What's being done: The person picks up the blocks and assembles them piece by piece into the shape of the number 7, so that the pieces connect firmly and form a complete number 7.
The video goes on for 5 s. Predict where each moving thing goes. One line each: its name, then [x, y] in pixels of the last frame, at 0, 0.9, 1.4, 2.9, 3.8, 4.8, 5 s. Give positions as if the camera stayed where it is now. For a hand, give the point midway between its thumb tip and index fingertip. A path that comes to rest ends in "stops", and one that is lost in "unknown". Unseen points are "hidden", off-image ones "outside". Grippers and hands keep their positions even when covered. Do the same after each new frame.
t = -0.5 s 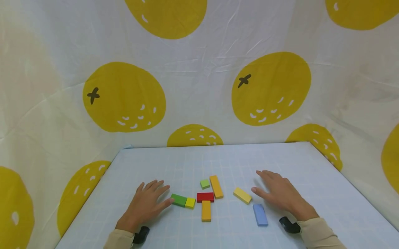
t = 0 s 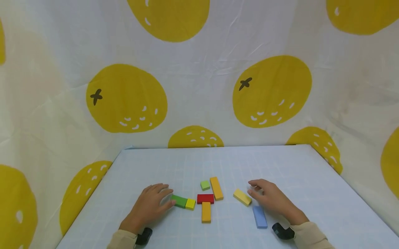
left hand: [172, 199] [184, 200] [193, 198] [204, 199] stops
right hand: [248, 189] [244, 192] [238, 193] [238, 195] [239, 191] [237, 185] [237, 186]

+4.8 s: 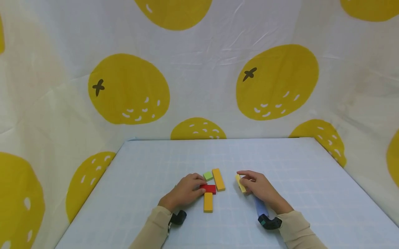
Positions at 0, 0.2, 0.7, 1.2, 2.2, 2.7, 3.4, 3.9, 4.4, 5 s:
pale yellow rectangular block: [242, 184] [240, 184] [239, 185] [237, 187] [234, 196] [232, 199] [233, 200] stops
right hand: [239, 178] [239, 178] [236, 181] [233, 182] [229, 191] [229, 195] [229, 196] stops

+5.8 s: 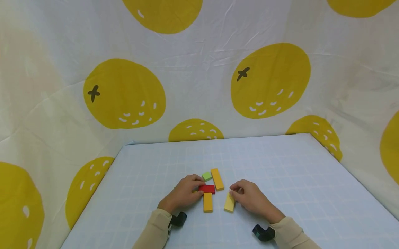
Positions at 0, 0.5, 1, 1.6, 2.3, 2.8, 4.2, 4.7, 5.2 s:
red rectangular block: [207, 189] [207, 189] [207, 188] [207, 188] [210, 185] [217, 183] [224, 183] [228, 182] [230, 184]
left hand: [204, 191] [204, 191] [204, 190] [205, 190] [208, 186] [214, 184] [225, 181] [229, 179] [232, 180]
right hand: [230, 193] [244, 179] [250, 180] [249, 182] [248, 182] stops

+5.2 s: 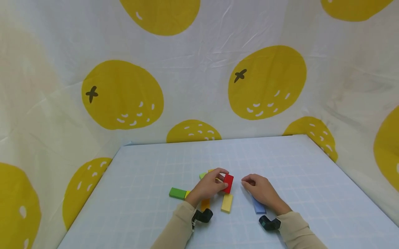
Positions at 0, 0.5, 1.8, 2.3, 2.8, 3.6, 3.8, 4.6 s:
left hand: [229, 180] [230, 180] [233, 182] [233, 184] [232, 186] [232, 198] [231, 199] [231, 204]

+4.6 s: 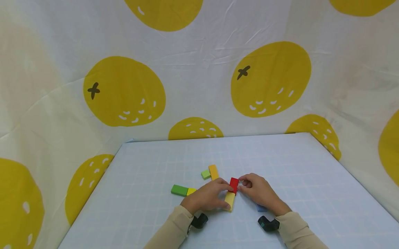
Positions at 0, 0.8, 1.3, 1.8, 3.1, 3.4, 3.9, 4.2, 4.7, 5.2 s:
light blue rectangular block: [262, 207] [262, 207] [262, 207] [262, 207] [262, 207] [262, 207] [262, 207] [262, 207] [259, 200] [259, 200]
left hand: [233, 202] [234, 203] [234, 207] [234, 206] [227, 204] [219, 199] [197, 192] [189, 190] [183, 191] [183, 193]
right hand: [239, 186] [239, 185] [239, 185] [239, 186] [245, 186] [250, 190] [253, 197] [255, 199] stops

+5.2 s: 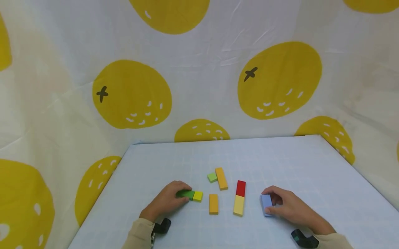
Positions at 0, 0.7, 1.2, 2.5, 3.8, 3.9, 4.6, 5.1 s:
light blue rectangular block: [267, 205] [266, 199] [263, 192] [256, 178] [244, 171] stops
right hand: [263, 204] [262, 195] [261, 187] [255, 173] [245, 167] stops

